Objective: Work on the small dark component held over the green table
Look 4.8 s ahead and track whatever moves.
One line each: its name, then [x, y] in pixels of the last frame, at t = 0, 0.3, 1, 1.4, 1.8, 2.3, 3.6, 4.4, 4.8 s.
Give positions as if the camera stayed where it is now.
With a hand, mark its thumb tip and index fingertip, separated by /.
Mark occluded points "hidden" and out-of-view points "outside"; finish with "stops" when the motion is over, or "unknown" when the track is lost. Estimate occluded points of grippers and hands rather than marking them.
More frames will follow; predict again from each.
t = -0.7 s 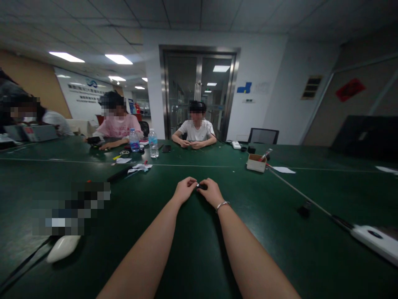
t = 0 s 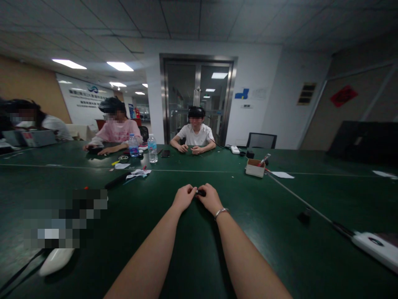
small black block component: [201, 193] [200, 193] [203, 191] [204, 191] [205, 192] hidden [114, 194] stops
small black block component: [304, 218] [304, 218] [304, 218] [304, 218] [304, 218] [304, 218] [233, 192] [201, 188] [201, 189]
left hand: [196, 187]/[195, 193] [195, 185]/[195, 194] [193, 182]/[192, 186] [198, 188]/[200, 186] [201, 189]/[203, 189] [200, 188]/[196, 186] [172, 182]/[172, 178] [197, 186]/[197, 185] [197, 186]/[198, 188]
right hand: [198, 195]/[198, 192] [196, 196]/[196, 192] [198, 194]/[201, 190] [199, 196]/[201, 191] [199, 195]/[201, 192] [205, 191]/[208, 185] [223, 187]/[225, 188] [200, 189]/[200, 184] [202, 188]/[202, 184]

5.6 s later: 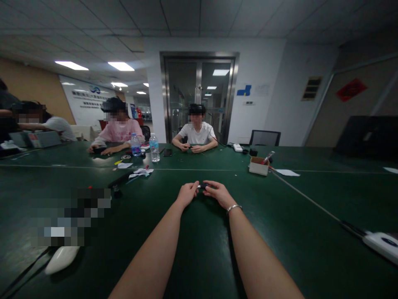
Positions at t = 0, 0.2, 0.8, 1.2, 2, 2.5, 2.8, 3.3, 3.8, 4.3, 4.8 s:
left hand: [198, 181]/[198, 191] [199, 183]/[199, 189] [198, 182]/[199, 182] stops

